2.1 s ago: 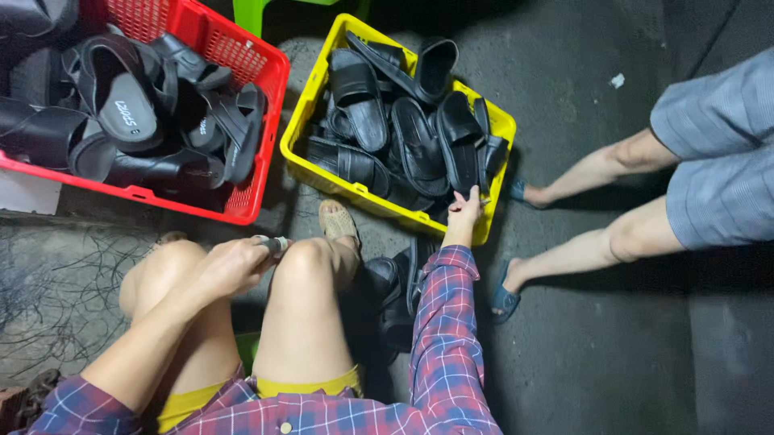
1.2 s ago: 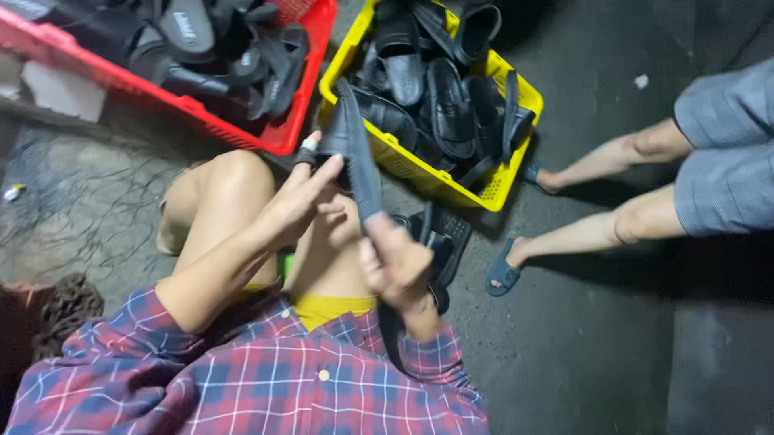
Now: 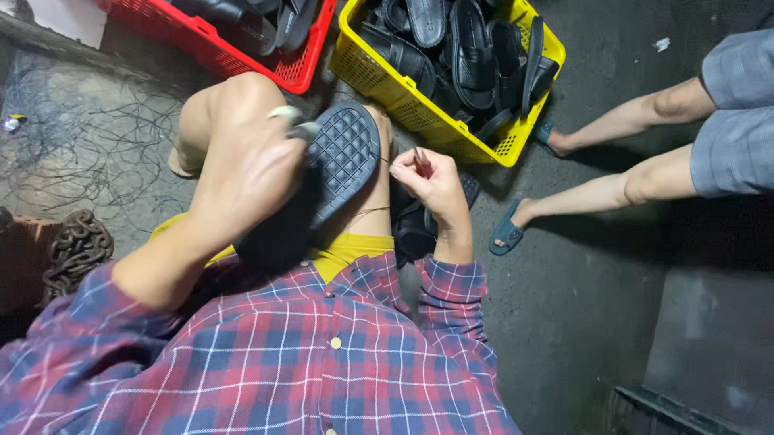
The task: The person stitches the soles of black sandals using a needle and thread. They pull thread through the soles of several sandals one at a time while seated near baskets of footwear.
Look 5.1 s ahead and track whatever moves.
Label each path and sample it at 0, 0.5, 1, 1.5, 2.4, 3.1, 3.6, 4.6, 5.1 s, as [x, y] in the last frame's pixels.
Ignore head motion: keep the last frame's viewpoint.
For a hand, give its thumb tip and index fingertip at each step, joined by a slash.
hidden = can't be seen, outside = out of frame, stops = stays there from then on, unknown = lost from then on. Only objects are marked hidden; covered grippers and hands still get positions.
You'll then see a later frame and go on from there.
black slide sandal: [312, 187] [312, 202] [316, 203] [316, 205] [314, 177] [301, 189] [306, 206] [298, 196] [353, 189]
red-handled thread snips: hidden hidden [383, 162] [379, 160] [348, 237] [349, 112] [392, 191] [286, 153] [386, 176]
left hand: [291, 164]/[292, 162] [361, 129]/[363, 125] [367, 131]/[366, 133] [370, 126]/[369, 132] [282, 261]/[278, 234] [239, 185]/[242, 192] [277, 115]/[280, 119] [205, 125]/[214, 135] unknown
right hand: [390, 169]/[392, 167] [404, 174]/[402, 148] [376, 164]/[380, 151] [375, 163]/[377, 156] [338, 240]/[334, 229] [336, 109]/[328, 89] [374, 189]/[371, 174] [287, 154]/[285, 146] [356, 195]/[370, 151]

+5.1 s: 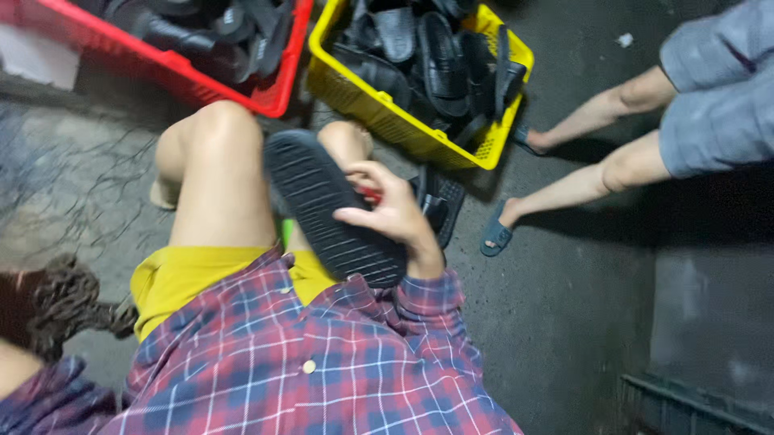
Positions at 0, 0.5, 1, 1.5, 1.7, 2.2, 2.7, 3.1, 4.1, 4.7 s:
black slide sandal: [335, 208] [411, 191] [411, 191] hidden hidden hidden hidden hidden hidden hidden
black slide sandal: [441, 60] [441, 60] [441, 60] [434, 51] [418, 61] [352, 180] [312, 241] [293, 228] [274, 218] [277, 219]
red-handled thread snips: [368, 192] [444, 185] [455, 101] [451, 72] [449, 112] [451, 210] [453, 218] [382, 180] [390, 198] [377, 199]
right hand: [340, 213]/[350, 169] [437, 178]/[439, 176] [454, 87]/[453, 83] [450, 59]/[448, 55] [448, 96]/[443, 88] [448, 198]/[427, 177] [436, 211]/[435, 188] [369, 179]/[368, 160] [396, 203]/[392, 184] [373, 202]/[376, 189]

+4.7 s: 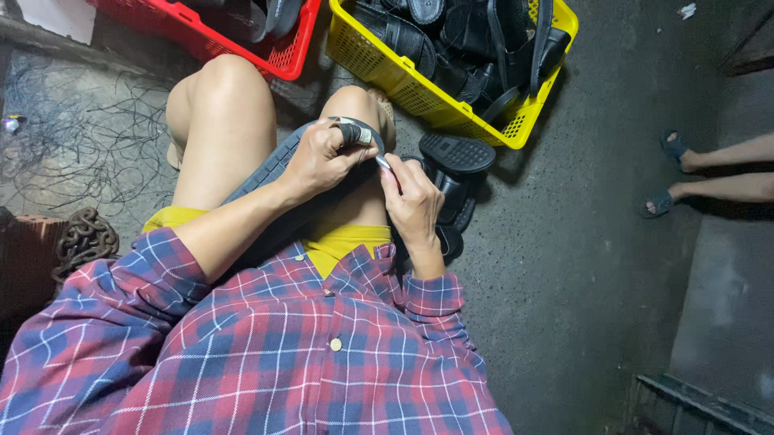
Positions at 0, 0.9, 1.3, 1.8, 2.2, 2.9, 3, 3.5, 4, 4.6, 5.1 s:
black slide sandal: [281, 181] [296, 187] [307, 196] [327, 184] [321, 186] [323, 188] [322, 192] [321, 192] [455, 204] [417, 197] [417, 197]
red-handled thread snips: [387, 167] [346, 114] [359, 141] [387, 211] [312, 148] [274, 127] [277, 129] [346, 162] [481, 203] [512, 105] [528, 85]
left hand: [375, 150]/[375, 142] [129, 194]/[121, 175] [253, 226]/[225, 185] [280, 118]/[274, 105] [260, 118]/[253, 110] [253, 115]/[250, 113] [249, 115]/[249, 118] [243, 128]/[249, 127] [125, 63]/[111, 57] [260, 103]/[256, 103] [303, 77]/[269, 81]
right hand: [382, 169]/[386, 155] [335, 117]/[331, 107] [344, 142]/[347, 133] [379, 202]/[378, 194] [305, 148]/[302, 123] [273, 131]/[265, 116] [279, 130]/[273, 119] [313, 192]/[316, 146] [457, 202]/[481, 189] [506, 106]/[508, 105] [525, 86]/[529, 83]

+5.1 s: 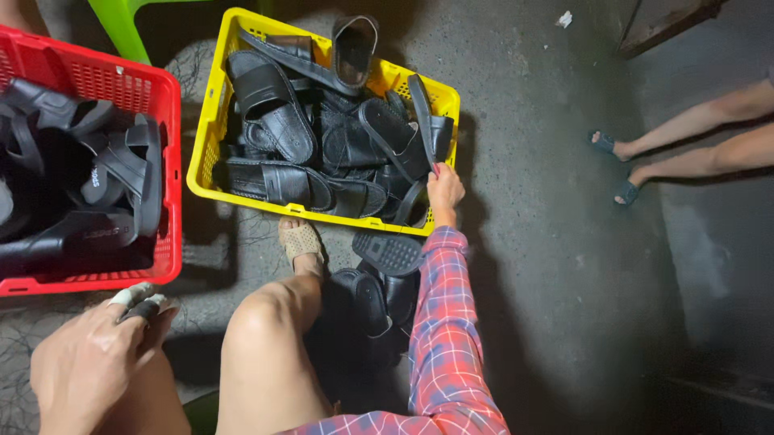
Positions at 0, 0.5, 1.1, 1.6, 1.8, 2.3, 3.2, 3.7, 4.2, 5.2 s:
black slide sandal: [427, 124] [427, 123] [435, 142] [261, 398] [236, 380] outside outside [163, 417] [192, 307] outside
red-handled thread snips: [435, 169] [439, 169] [454, 160] [427, 366] [379, 319] [325, 322] hidden hidden hidden outside
left hand: [168, 320]/[127, 345] [173, 351]/[164, 352] [188, 334]/[159, 346] [62, 421]/[25, 391] outside/[7, 408] outside [213, 409]/[236, 404] [243, 430]/[245, 419] [205, 337]/[205, 318] [240, 419]/[244, 412]
right hand: [433, 172]/[436, 167] [434, 174]/[439, 169] [447, 164]/[454, 161] [393, 365]/[397, 347] [350, 329]/[347, 312] [296, 345]/[292, 330] outside/[281, 387] outside outside outside/[282, 420]

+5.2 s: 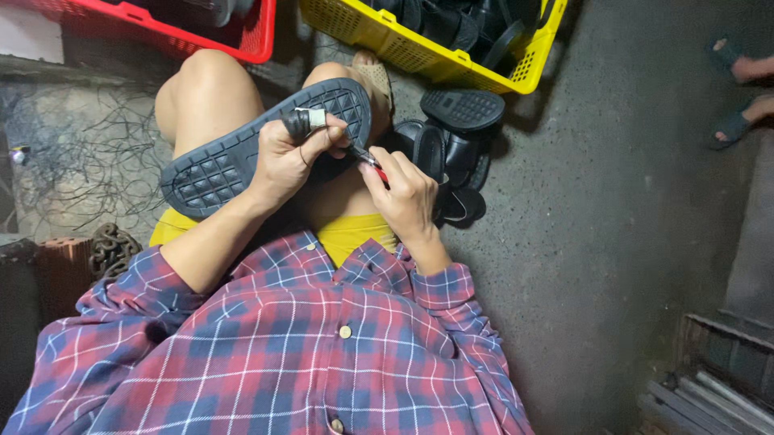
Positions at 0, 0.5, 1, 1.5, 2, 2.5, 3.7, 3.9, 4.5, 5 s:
black slide sandal: [264, 151] [267, 150] [272, 148] [280, 147] [302, 152] [289, 155] [447, 160] stops
black slide sandal: [520, 18] [520, 18] [520, 18] [520, 18] [520, 18] [520, 18] [520, 18] [520, 18] outside outside
red-handled thread snips: [373, 167] [378, 164] [388, 162] [243, 157] [213, 173] [207, 172] [482, 163] [507, 107] [510, 46] [595, 84]
right hand: [364, 165]/[370, 150] [372, 159]/[370, 152] [376, 159]/[376, 146] [237, 162]/[233, 141] [214, 178]/[212, 161] [208, 170]/[209, 162] [473, 152]/[471, 158] [503, 97]/[498, 104] [505, 49]/[530, 36] [571, 52]/[627, 31]

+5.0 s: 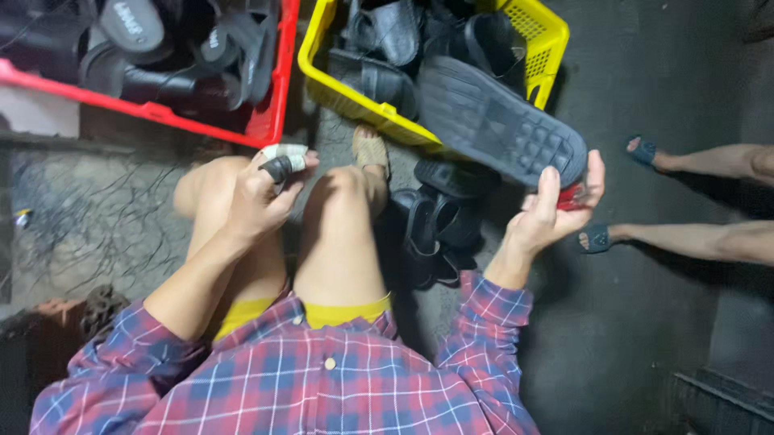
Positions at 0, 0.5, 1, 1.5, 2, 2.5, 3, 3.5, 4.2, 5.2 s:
black slide sandal: [502, 121] [266, 300] [271, 283] [279, 279] [276, 282] [277, 278] [276, 280] [278, 278] stops
red-handled thread snips: [570, 197] [376, 232] [380, 247] [391, 280] [370, 279] [370, 282] [365, 274] [360, 271] [364, 273] [371, 280]
left hand: [308, 174]/[312, 163] [262, 290]/[254, 276] [329, 278]/[314, 283] [339, 274]/[326, 279] [338, 276]/[321, 282] [336, 269]/[332, 270] [346, 274]/[334, 263] [336, 269]/[330, 269] [341, 267]/[333, 267] [345, 267]/[343, 265]
right hand: [548, 168]/[595, 156] [347, 239]/[352, 208] [360, 241]/[364, 219] [378, 278]/[378, 252] [360, 281]/[368, 262] stops

